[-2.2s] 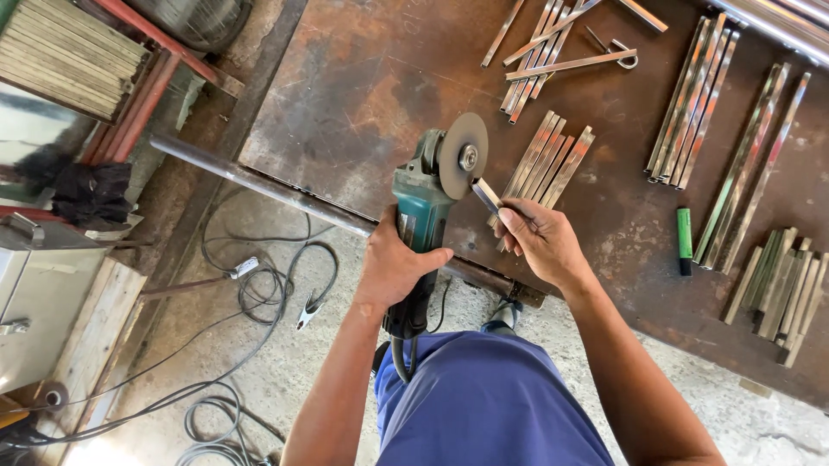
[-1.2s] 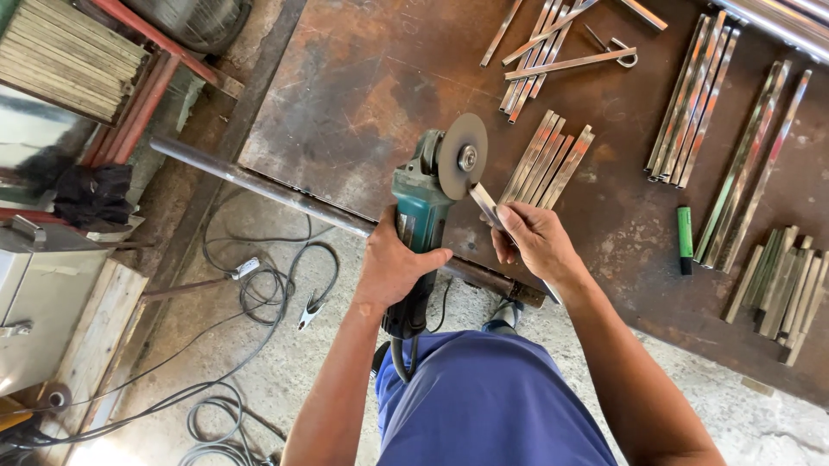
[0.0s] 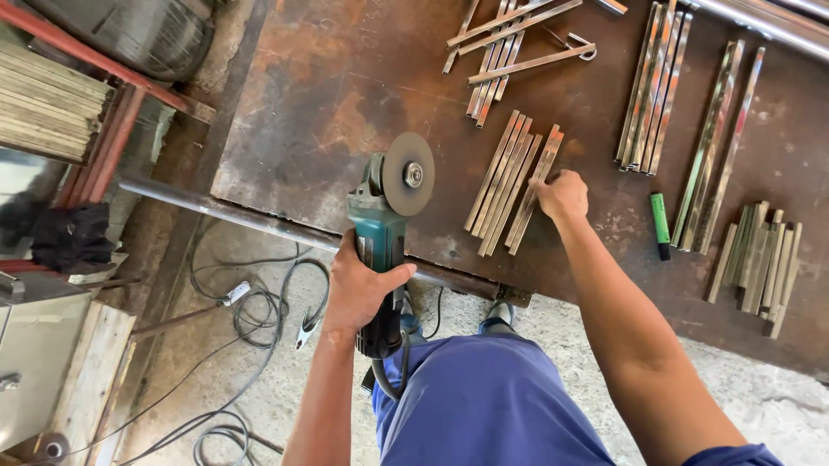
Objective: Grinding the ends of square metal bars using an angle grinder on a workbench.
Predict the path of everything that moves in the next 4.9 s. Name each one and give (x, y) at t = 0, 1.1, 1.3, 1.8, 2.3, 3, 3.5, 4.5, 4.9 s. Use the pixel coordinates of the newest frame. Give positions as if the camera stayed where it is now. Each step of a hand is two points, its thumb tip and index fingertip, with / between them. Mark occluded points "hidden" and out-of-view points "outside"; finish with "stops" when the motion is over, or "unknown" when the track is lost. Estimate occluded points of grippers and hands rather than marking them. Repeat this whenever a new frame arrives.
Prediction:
teal angle grinder: (381, 241) (400, 237) (399, 237) (399, 237) (395, 238) (396, 239) (400, 241) (396, 234) (394, 235)
short square metal bar: (536, 194) (477, 230) (474, 230) (468, 240) (468, 239) (493, 249) (488, 246) (560, 238) (478, 231)
left hand: (417, 269)/(372, 234) (429, 270)/(390, 230) stops
right hand: (537, 184)/(547, 186) (483, 222)/(481, 203) (482, 219)/(482, 200) (486, 224)/(473, 225) (480, 231)/(480, 212) (474, 220)/(489, 210) (467, 223)/(470, 196) (557, 201)/(551, 173) (475, 227)/(477, 218)

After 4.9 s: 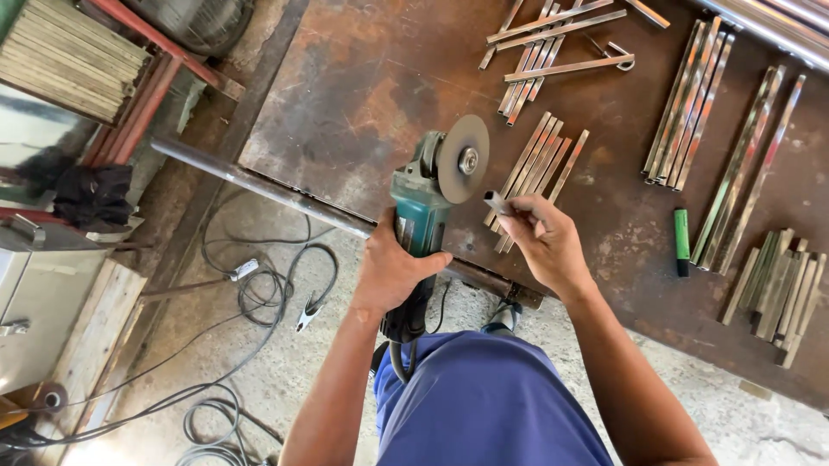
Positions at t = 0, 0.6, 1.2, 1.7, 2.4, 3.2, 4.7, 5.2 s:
short square metal bar: (516, 217) (533, 227) (613, 48) stops
short square metal bar: (560, 186) (560, 186) (558, 188) (553, 212) (514, 210) (510, 213) (511, 210) (504, 209)
right hand: (502, 222)/(504, 213) (520, 212)/(523, 203) (558, 186)/(570, 189) (547, 213)/(547, 190) (506, 217)/(507, 199) (503, 225)/(507, 209) (504, 211)/(496, 194) (488, 214)/(494, 199)

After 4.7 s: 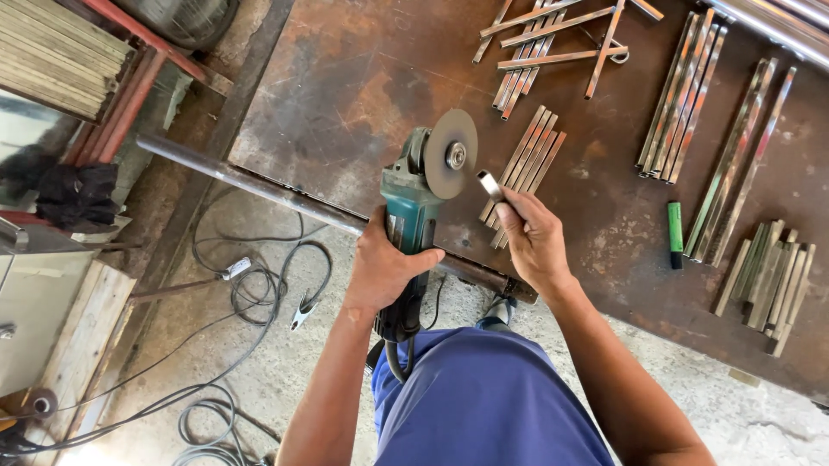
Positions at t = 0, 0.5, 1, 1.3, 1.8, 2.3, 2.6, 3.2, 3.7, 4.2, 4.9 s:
short square metal bar: (508, 207) (503, 206) (579, 238) (577, 215) (501, 210) (503, 210) (500, 212) (547, 222) (596, 103) stops
short square metal bar: (534, 188) (534, 188) (534, 188) (534, 188) (534, 188) (534, 188) (534, 188) (534, 188) (534, 188) (546, 186) (504, 201)
right hand: (500, 208)/(492, 191) (484, 211)/(490, 195) (555, 251)/(539, 231) (561, 202)/(576, 161) (487, 220)/(490, 204) (500, 211)/(488, 210) (495, 216)/(486, 216) (542, 187)/(533, 191) (548, 169)/(564, 167) (541, 178)/(549, 175) (494, 212)/(496, 201)

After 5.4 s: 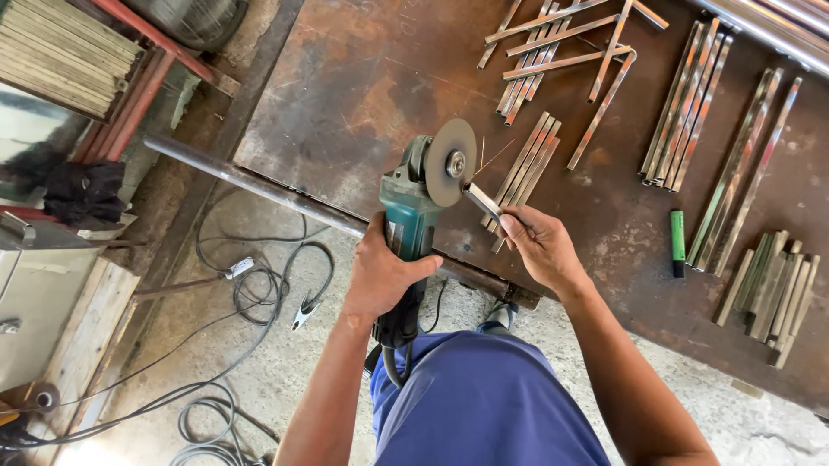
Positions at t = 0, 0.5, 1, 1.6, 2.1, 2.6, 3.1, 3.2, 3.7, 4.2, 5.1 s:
short square metal bar: (503, 217) (526, 232) (563, 229) (532, 213) (495, 224) (496, 220) (527, 231) (527, 231) (584, 121) (590, 86) (590, 86)
short square metal bar: (527, 194) (527, 194) (527, 194) (527, 194) (527, 194) (527, 194) (527, 194) (527, 194) (527, 194) (529, 199) (513, 223)
right hand: (500, 218)/(491, 226) (493, 223)/(508, 213) (546, 234)/(549, 222) (534, 222)/(531, 195) (496, 220)/(489, 209) (487, 224)/(494, 210) (489, 216)/(501, 204) (488, 216)/(501, 205) (579, 129)/(590, 129) (536, 190)/(542, 186) (508, 230)/(502, 209)

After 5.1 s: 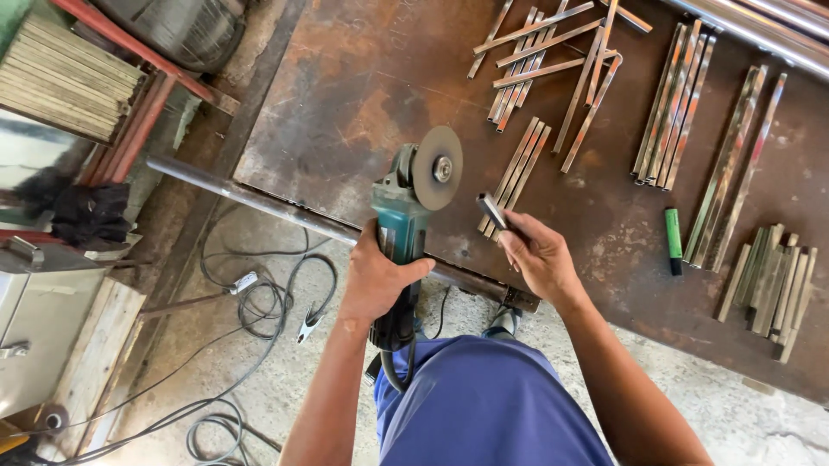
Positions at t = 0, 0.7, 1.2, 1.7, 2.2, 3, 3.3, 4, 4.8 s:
short square metal bar: (505, 228) (489, 230) (484, 233) (486, 231) (567, 204) (517, 183) (519, 186) (532, 194) (589, 134)
left hand: (435, 258)/(389, 219) (439, 267)/(402, 231) (438, 267)/(399, 226) (437, 266)/(397, 224) (435, 264)/(393, 223) (438, 269)/(401, 228) (436, 270)/(398, 228) (434, 270)/(395, 229) (425, 267)/(382, 228)
right hand: (502, 235)/(496, 215) (493, 226)/(488, 214) (481, 233)/(487, 213) (476, 234)/(488, 217) (549, 223)/(549, 226) (521, 173)/(522, 186) (521, 176)/(524, 190) (525, 191)/(527, 179) (574, 147)/(602, 138)

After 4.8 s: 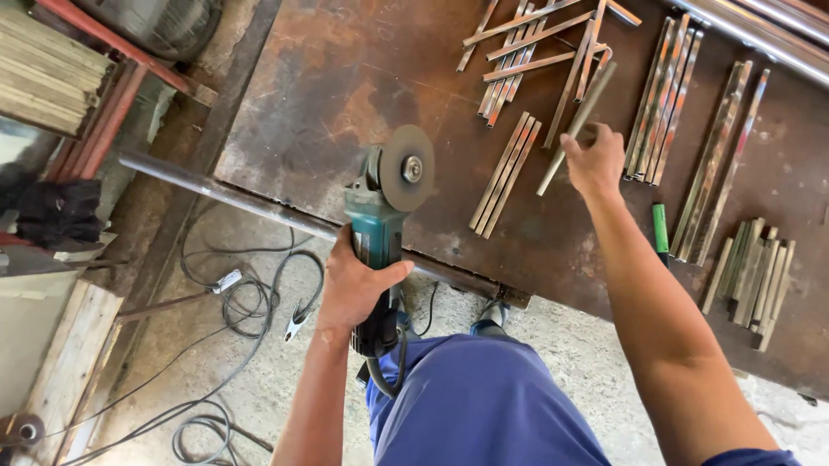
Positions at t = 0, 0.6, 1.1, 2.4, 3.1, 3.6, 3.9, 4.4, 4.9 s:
teal angle grinder: (377, 237) (378, 236) (394, 236) (395, 234) (392, 230) (393, 232) (396, 233) (397, 235) (385, 237)
short square metal bar: (576, 128) (560, 124) stops
short square metal bar: (513, 180) (517, 175) (486, 210) (472, 227) (550, 231) (489, 244) (486, 246) (481, 224) (550, 145)
left hand: (414, 267)/(369, 228) (414, 265)/(366, 224) (427, 267)/(383, 226) (427, 266)/(387, 225) (424, 261)/(380, 219) (426, 264)/(383, 221) (428, 265)/(385, 223) (427, 267)/(386, 225) (421, 271)/(374, 228)
right hand: (561, 139)/(588, 130) (515, 178)/(522, 177) (485, 218)/(486, 201) (490, 224)/(480, 222) (557, 213)/(551, 202) (491, 228)/(479, 214) (489, 225)/(478, 219) (474, 230)/(489, 217) (559, 126)/(575, 127)

